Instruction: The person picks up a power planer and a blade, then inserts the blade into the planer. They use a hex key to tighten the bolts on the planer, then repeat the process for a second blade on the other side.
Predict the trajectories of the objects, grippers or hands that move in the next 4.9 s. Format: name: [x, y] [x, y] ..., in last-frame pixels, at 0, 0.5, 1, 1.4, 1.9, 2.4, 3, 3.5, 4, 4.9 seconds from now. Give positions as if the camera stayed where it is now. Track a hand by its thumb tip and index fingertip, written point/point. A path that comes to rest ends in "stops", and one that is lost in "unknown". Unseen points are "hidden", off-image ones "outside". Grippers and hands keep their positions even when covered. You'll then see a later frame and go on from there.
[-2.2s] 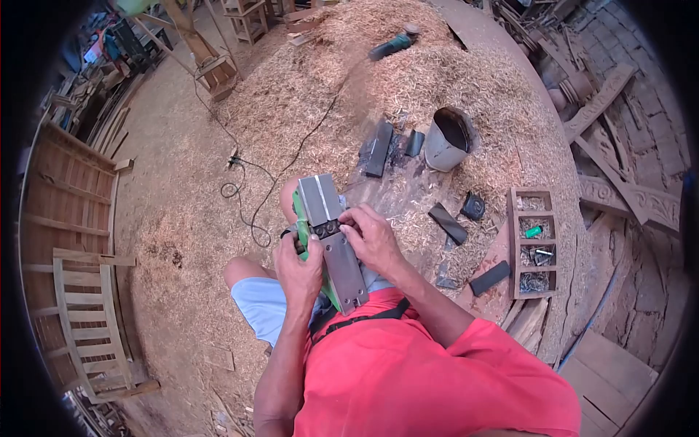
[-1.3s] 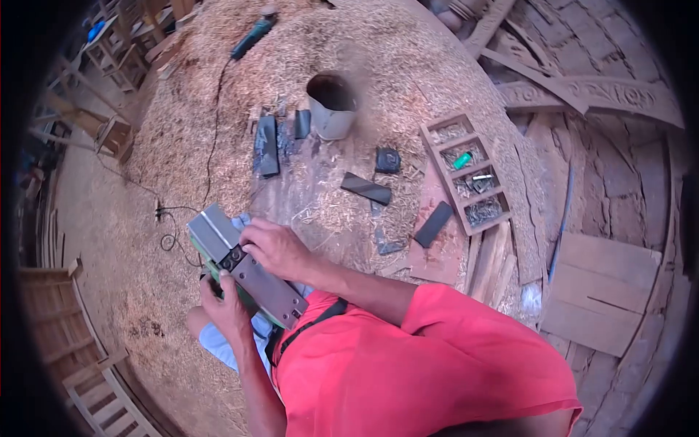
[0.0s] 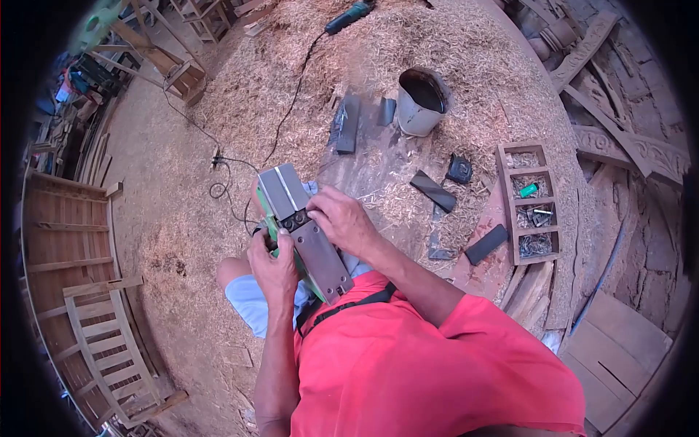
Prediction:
metal T-handle hex wrench: [541, 213] [541, 213] [541, 213] [541, 213] [541, 213] [538, 213] [418, 171] [336, 200] [330, 205] [332, 207]
left hand: [281, 232]/[273, 232] [283, 233]/[273, 234] [284, 231]/[274, 232] [281, 230]/[273, 232] [268, 232]/[268, 234] [278, 223]/[277, 232] [276, 224]/[277, 238] [283, 225]/[280, 237] [292, 221]/[282, 233] [298, 220]/[280, 230]
right hand: [310, 214]/[313, 207] [312, 215]/[313, 208] [304, 222]/[305, 213] [303, 219]/[306, 214] [497, 187]/[498, 179] [550, 212]/[549, 209] [410, 165]/[424, 147] [329, 195]/[323, 190] [336, 212]/[324, 204] [324, 202]/[325, 203]

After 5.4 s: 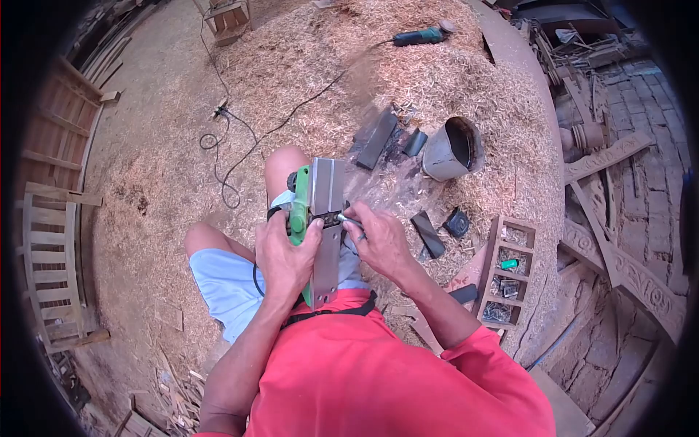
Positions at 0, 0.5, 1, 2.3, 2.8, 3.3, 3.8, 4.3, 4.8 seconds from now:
left hand: [317, 225]/[289, 221] [320, 223]/[292, 220] [322, 220]/[292, 215] [324, 225]/[295, 214] [327, 228]/[299, 216] [323, 222]/[295, 213] [323, 232]/[302, 219] [322, 229]/[301, 214] [321, 227]/[300, 211]

